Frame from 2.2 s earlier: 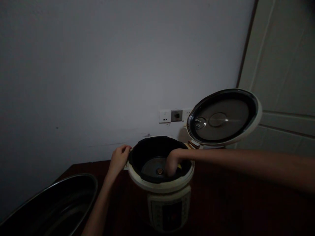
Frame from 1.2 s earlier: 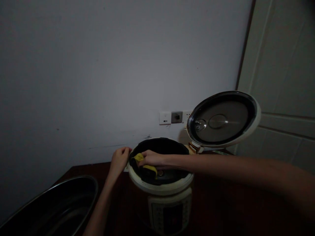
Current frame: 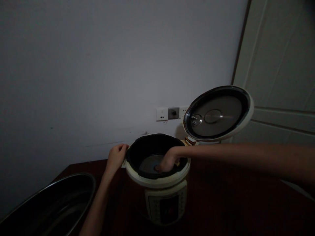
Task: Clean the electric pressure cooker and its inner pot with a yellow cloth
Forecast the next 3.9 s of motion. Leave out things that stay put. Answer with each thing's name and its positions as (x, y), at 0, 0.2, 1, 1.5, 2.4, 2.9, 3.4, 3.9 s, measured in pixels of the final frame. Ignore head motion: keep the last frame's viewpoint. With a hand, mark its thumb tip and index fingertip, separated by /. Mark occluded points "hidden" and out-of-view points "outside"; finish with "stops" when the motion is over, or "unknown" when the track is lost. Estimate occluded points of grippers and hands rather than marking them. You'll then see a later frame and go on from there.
yellow cleaning cloth with dark backing: (177, 165) (148, 163) (177, 164) (172, 165) (169, 149) (182, 165) (188, 151) (186, 147)
left hand: (127, 146)/(131, 151) (127, 146)/(130, 150) (127, 146)/(131, 149) (129, 139)/(130, 137) (158, 160)/(165, 142) (181, 180)/(191, 167) (194, 158)/(203, 158) (185, 151)/(193, 149)
right hand: (165, 182)/(162, 181) (136, 159)/(141, 168) (180, 167)/(181, 173) (178, 169)/(168, 153) (204, 167)/(193, 151) (208, 158)/(200, 150) (209, 159)/(199, 154) (194, 169)/(180, 164)

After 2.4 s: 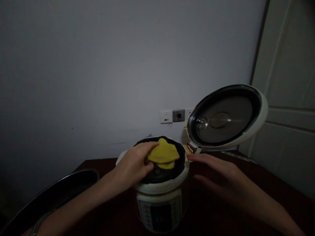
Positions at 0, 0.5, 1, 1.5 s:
yellow cleaning cloth with dark backing: (163, 154) (173, 172) (185, 157) (185, 153)
left hand: (150, 165)/(160, 147) (169, 189)/(183, 176) (189, 167)/(202, 167) (183, 157)/(192, 156)
right hand: (198, 177)/(186, 159) (203, 169)/(194, 159) (203, 170)/(191, 163) (188, 179)/(173, 171)

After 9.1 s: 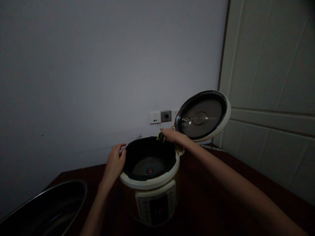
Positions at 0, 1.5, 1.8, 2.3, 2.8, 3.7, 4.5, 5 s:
yellow cleaning cloth with dark backing: hidden (177, 157) (178, 144) (170, 141) (165, 141) (165, 140) (184, 152) (180, 155)

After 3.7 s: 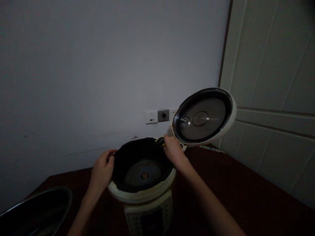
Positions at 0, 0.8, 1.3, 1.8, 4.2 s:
yellow cleaning cloth with dark backing: (161, 142) (181, 157) (177, 160) (180, 161) (105, 161)
left hand: (113, 155)/(117, 152) (114, 155)/(118, 151) (112, 156)/(116, 150) (104, 151)/(108, 150) (101, 176)/(109, 160)
right hand: (169, 144)/(165, 142) (191, 160)/(176, 148) (184, 165)/(170, 147) (183, 166)/(174, 154) (181, 154)/(178, 147)

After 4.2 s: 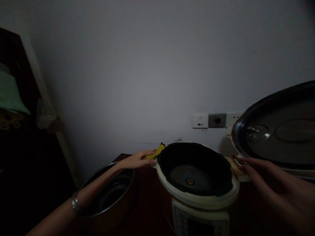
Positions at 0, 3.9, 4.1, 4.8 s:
yellow cleaning cloth with dark backing: (156, 152) hidden (153, 161) (152, 146)
right hand: (247, 173)/(242, 162) (229, 178)/(222, 171) stops

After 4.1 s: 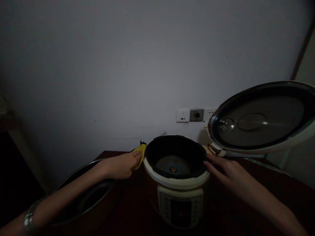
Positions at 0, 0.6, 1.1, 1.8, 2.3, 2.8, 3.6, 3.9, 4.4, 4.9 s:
yellow cleaning cloth with dark backing: (139, 155) (139, 140) (142, 148) (143, 149) (142, 147) (144, 146) (139, 169) (139, 170) (145, 182) (177, 187)
left hand: (130, 170)/(149, 155) (134, 143)/(142, 140) (136, 156)/(151, 147) (133, 166)/(148, 149) (134, 165)/(145, 147) (137, 159)/(149, 147) (132, 199)/(151, 168) (135, 201)/(151, 168) (154, 211)/(163, 183) (200, 215)/(202, 188)
right hand: (205, 163)/(200, 158) (206, 163)/(200, 157) (205, 163)/(200, 157) (205, 164)/(201, 157) (206, 165)/(201, 156) (206, 164)/(201, 155) (206, 164)/(202, 156) (212, 163)/(209, 155) (230, 192)/(216, 177) (235, 200)/(216, 187)

